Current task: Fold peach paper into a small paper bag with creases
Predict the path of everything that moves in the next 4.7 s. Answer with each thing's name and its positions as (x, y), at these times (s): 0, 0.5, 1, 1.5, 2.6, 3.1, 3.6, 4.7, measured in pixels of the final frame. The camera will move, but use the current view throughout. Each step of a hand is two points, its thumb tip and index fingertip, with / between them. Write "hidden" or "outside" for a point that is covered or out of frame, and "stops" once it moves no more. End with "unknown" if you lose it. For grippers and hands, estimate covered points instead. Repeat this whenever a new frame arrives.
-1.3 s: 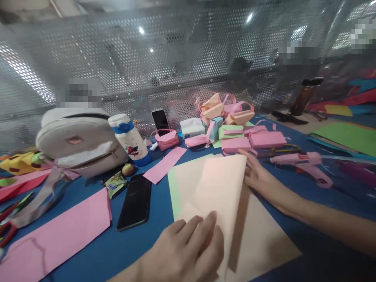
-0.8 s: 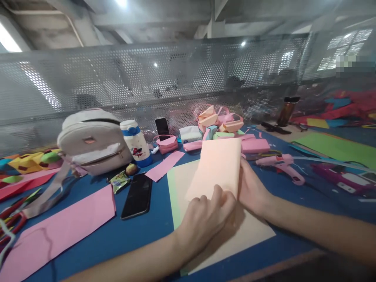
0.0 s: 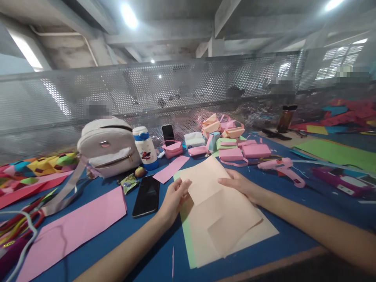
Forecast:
creased peach paper sheet: (217, 204) (218, 206) (219, 208) (219, 207) (217, 203) (222, 211) (225, 215) (217, 202)
left hand: (193, 179)/(191, 184) (194, 183)/(191, 191) (194, 183)/(192, 189) (194, 183)/(192, 190) (193, 180)/(184, 189) (196, 183)/(185, 193) (200, 186)/(189, 197) (192, 180)/(190, 190)
right hand: (216, 180)/(210, 174) (217, 184)/(210, 174) (217, 185)/(210, 173) (217, 184)/(210, 173) (220, 172)/(220, 173) (220, 171)/(221, 172) (221, 169)/(223, 171) (219, 178)/(217, 177)

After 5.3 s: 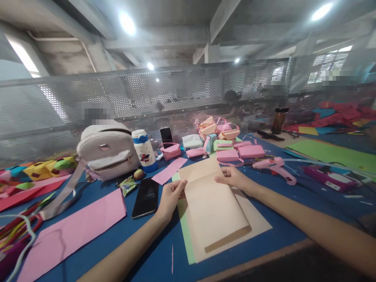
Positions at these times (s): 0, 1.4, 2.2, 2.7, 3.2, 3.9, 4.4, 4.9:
creased peach paper sheet: (211, 204) (206, 187) (202, 180) (197, 179) (195, 177) (192, 173) (206, 188) (209, 187)
left hand: (189, 180)/(180, 194) (190, 180)/(186, 192) (187, 178)/(182, 189) (185, 178)/(182, 186) (181, 176)/(180, 184) (178, 174)/(175, 184) (191, 181)/(182, 193) (195, 185)/(193, 191)
right hand: (214, 180)/(211, 177) (216, 170)/(219, 175) (216, 173)/(219, 177) (214, 179)/(218, 181) (214, 178)/(219, 181) (214, 179)/(219, 180) (216, 176)/(215, 177) (218, 171)/(215, 170)

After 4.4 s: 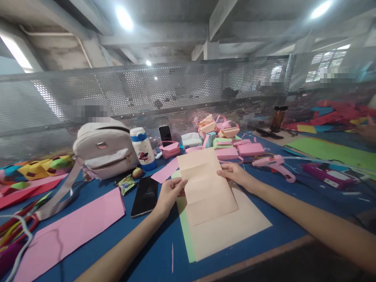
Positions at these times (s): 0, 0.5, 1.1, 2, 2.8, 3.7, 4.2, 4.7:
creased peach paper sheet: (206, 186) (209, 185) (208, 180) (209, 173) (222, 202) (216, 199) (216, 197) (213, 196)
left hand: (191, 179)/(182, 191) (195, 183)/(193, 190) (197, 183)/(194, 189) (199, 186)/(190, 199) (203, 186)/(201, 185) unknown
right hand: (215, 174)/(215, 175) (218, 170)/(214, 168) (216, 177)/(214, 171) (217, 174)/(216, 168) (201, 190)/(207, 190) (203, 195)/(206, 193) (201, 195)/(207, 193) (199, 188)/(205, 189)

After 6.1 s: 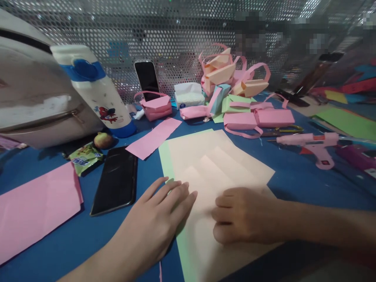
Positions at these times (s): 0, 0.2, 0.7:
left hand: (181, 209)/(198, 195) (178, 209)/(198, 196) (179, 232)/(215, 215)
right hand: (217, 230)/(220, 232) (220, 233)/(223, 238) (222, 237)/(225, 241)

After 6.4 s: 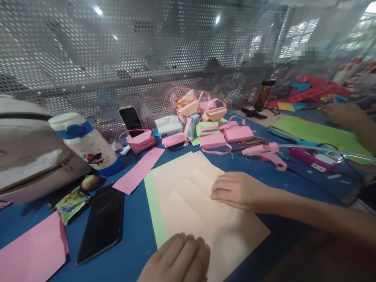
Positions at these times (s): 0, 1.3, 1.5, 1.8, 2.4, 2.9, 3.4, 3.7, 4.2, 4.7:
creased peach paper sheet: (207, 213) (192, 197) (193, 200) (191, 195) (188, 186) (188, 186) (188, 188) stops
left hand: (206, 261)/(209, 242) (187, 231)/(198, 227) (188, 234)/(195, 227) (184, 224)/(187, 226) (173, 215)/(177, 218) (173, 209)/(173, 218) (172, 208)/(172, 217) (168, 205)/(168, 215) (170, 205)/(174, 209) (170, 207)/(171, 213)
right hand: (217, 199)/(212, 200) (210, 228)/(202, 230) (208, 230)/(199, 232) (205, 224)/(202, 218) (208, 197)/(211, 199) (205, 194)/(216, 196) (207, 193)/(214, 197) (208, 191)/(209, 198) (206, 193)/(207, 196) (201, 193)/(204, 200)

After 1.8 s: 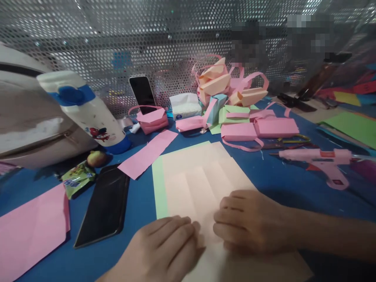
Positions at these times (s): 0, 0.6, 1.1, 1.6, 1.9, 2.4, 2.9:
creased peach paper sheet: (207, 199) (204, 187) (204, 185) (201, 185) stops
left hand: (197, 243)/(200, 241) (183, 224)/(186, 225) (182, 212)/(181, 221) (180, 208)/(179, 217) (176, 203)/(175, 214) (179, 204)/(183, 209) (179, 206)/(179, 213)
right hand: (222, 242)/(218, 230) (230, 206)/(231, 207) (224, 199)/(238, 204) (225, 197)/(233, 202) (227, 195)/(227, 202) (224, 197)/(224, 200) (219, 197)/(221, 205)

